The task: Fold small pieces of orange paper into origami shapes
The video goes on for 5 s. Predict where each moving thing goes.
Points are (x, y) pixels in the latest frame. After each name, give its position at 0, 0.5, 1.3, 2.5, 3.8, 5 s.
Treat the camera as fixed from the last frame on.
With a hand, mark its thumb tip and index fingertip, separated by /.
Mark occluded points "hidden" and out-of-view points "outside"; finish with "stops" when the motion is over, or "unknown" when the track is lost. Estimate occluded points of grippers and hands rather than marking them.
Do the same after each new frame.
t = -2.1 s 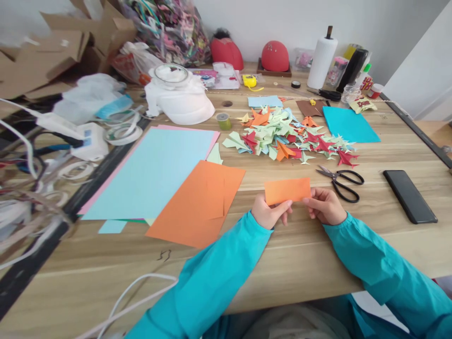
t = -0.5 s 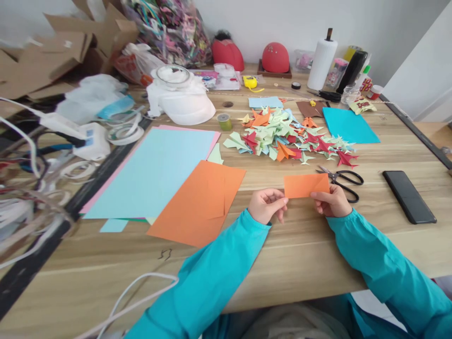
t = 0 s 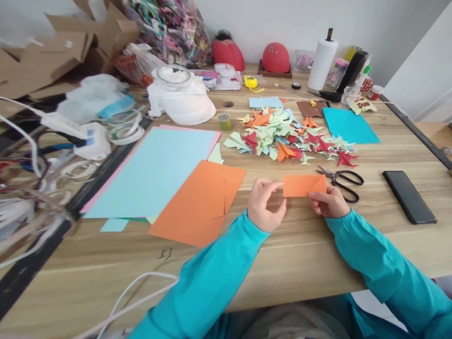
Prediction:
small orange paper piece: (304, 186) (302, 187) hidden (287, 176) (286, 176) (280, 167)
left hand: (284, 199)/(284, 185) (293, 201)/(296, 194) (287, 189)/(289, 190) (274, 184)/(279, 185) (264, 165)/(266, 170) (289, 181)/(284, 167)
right hand: (308, 194)/(312, 197) (306, 193)/(311, 201) (290, 188)/(286, 186) (313, 178)/(308, 174) (304, 172)/(298, 175) (288, 188)/(294, 181)

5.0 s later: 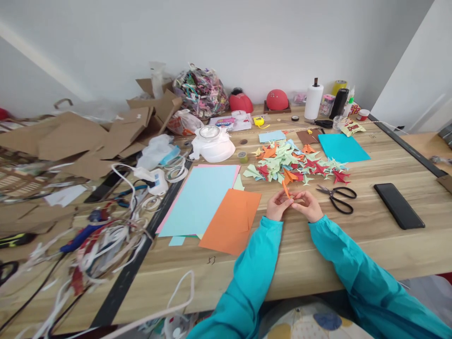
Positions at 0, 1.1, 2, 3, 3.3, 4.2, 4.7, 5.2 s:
small orange paper piece: (286, 190) (298, 196) (297, 199) (297, 204) (296, 206) stops
left hand: (293, 200)/(289, 189) (296, 204)/(293, 196) stops
right hand: (292, 206)/(297, 200) (299, 198)/(301, 198) (295, 203)/(297, 193) stops

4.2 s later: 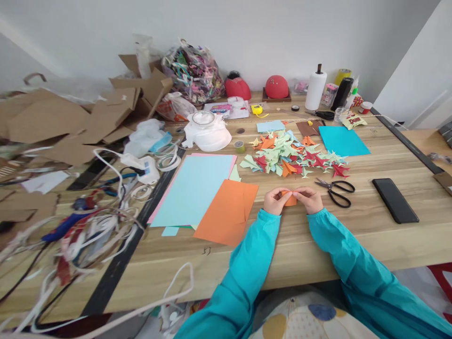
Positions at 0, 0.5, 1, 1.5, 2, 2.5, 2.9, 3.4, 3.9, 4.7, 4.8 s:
right hand: (293, 194)/(294, 193) (293, 195)/(294, 193) (293, 195)/(294, 193) (293, 195)/(294, 193) (293, 196)/(294, 193) (294, 196)/(295, 194) (295, 195)/(296, 196) (296, 193)/(299, 193) (297, 192)/(300, 193) (301, 189)/(305, 191) (300, 189)/(304, 191)

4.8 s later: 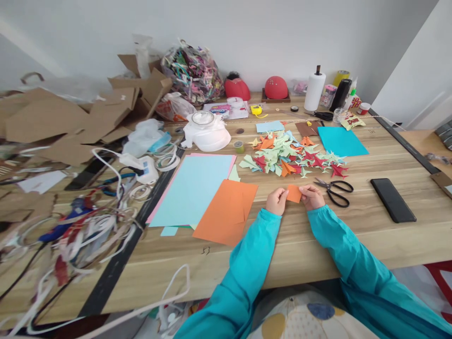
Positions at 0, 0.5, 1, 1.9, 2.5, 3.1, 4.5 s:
small orange paper piece: (294, 193) (295, 193) (296, 193) (291, 194) (291, 195) (289, 199) (295, 203)
right hand: (299, 188)/(303, 190) (301, 188)/(304, 190) (301, 186)/(304, 189) (295, 192)/(297, 190) (296, 192)/(299, 192) (294, 193)/(296, 195) (293, 191)/(295, 195)

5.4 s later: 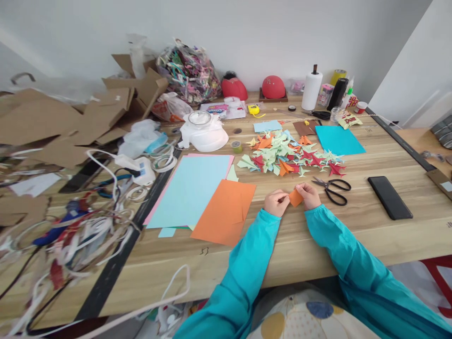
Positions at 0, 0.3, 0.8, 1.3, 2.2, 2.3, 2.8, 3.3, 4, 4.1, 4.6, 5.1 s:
small orange paper piece: (296, 197) (297, 195) (294, 197) (294, 200) (297, 203) (296, 204) (298, 198) (290, 199) (285, 200) (285, 199) stops
left hand: (289, 196)/(291, 199) (284, 197)/(289, 199) (292, 193)/(293, 195) (291, 195)/(292, 199) (292, 197)/(293, 201) (291, 197)/(291, 203) (287, 199)/(289, 203) (289, 193)/(288, 195) (286, 190)/(285, 196) (285, 190)/(283, 196) (285, 189)/(284, 195) (283, 187)/(282, 193)
right hand: (297, 185)/(297, 190) (299, 184)/(299, 188) (291, 192)/(292, 191) (292, 191)/(295, 195) (293, 190)/(297, 196) (293, 191)/(296, 195) (298, 185)/(300, 191) (292, 190)/(294, 194) (291, 198)/(292, 200) (291, 198)/(292, 200) (291, 196)/(292, 198) (288, 193)/(291, 197)

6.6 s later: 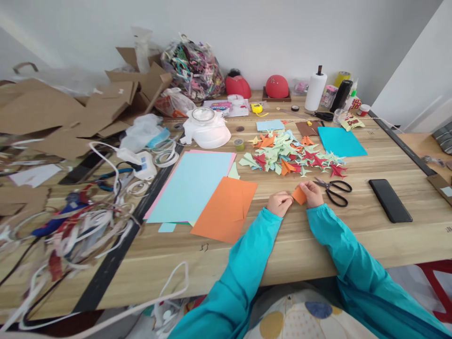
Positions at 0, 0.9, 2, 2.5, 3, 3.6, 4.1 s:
small orange paper piece: (299, 195) (292, 196) (286, 195) (287, 193) stops
left hand: (291, 199)/(295, 206) (290, 190)/(290, 191) (283, 187)/(283, 187) (284, 187)/(281, 188) (289, 188)/(289, 190) (286, 187)/(285, 193) (286, 187)/(285, 195)
right hand: (300, 183)/(300, 187) (294, 191)/(295, 191) (291, 193)/(292, 194) (288, 196)/(289, 196) (293, 191)/(295, 192) (298, 185)/(294, 191) (293, 191)/(294, 197)

